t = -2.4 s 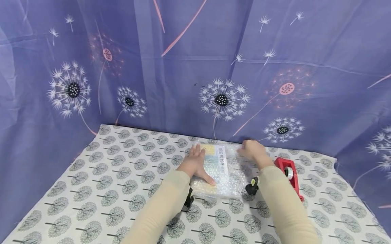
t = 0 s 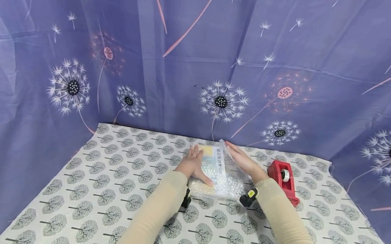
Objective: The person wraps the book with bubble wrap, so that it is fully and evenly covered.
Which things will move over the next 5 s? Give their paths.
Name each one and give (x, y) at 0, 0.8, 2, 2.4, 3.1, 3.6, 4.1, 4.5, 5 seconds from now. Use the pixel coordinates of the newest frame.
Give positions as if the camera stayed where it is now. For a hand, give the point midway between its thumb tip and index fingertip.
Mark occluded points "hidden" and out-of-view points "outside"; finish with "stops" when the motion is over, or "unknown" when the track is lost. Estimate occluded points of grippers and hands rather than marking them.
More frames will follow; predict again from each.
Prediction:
clear bubble wrap sheet: (220, 171) (216, 171) (215, 172) (212, 171) stops
right hand: (229, 144) (220, 146) (231, 150) (227, 153) (222, 152) (217, 154) (216, 155) (217, 155) (227, 164)

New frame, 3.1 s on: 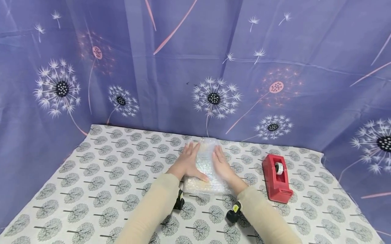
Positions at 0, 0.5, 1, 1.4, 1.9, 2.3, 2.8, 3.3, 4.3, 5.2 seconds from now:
right hand: (217, 148) (212, 151) (211, 151) (213, 151) (223, 160) (218, 164) (212, 163) (210, 165) stops

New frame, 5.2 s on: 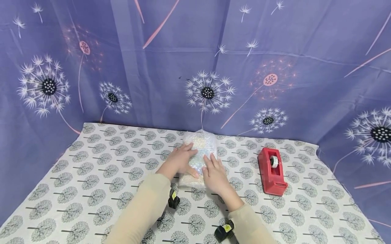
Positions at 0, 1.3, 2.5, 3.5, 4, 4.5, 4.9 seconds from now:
right hand: (206, 161) (211, 166) (242, 168) (286, 172) (287, 174) (282, 181) (280, 181)

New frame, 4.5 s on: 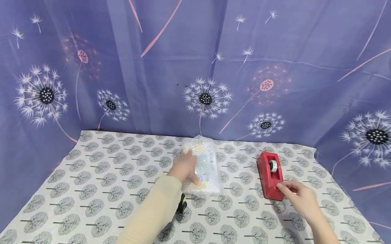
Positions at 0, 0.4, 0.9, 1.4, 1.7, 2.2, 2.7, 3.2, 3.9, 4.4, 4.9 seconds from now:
right hand: (282, 185) (280, 185) (279, 185) (282, 178) (280, 176) (282, 179) (281, 179) (281, 180) (281, 182) stops

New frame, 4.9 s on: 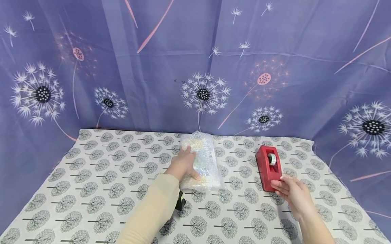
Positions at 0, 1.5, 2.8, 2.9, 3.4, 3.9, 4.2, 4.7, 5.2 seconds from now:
red tape dispenser: (269, 168) (265, 157) stops
right hand: (283, 175) (278, 167) (282, 180) (281, 181) (281, 184) (290, 181) (283, 172) (278, 170) (277, 170)

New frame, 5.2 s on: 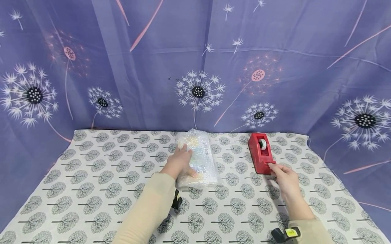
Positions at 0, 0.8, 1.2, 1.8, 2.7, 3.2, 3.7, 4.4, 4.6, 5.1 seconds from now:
right hand: (272, 165) (272, 165) (272, 166) (273, 169) (274, 169) (274, 176) (276, 175) (273, 172) (272, 169) (270, 168)

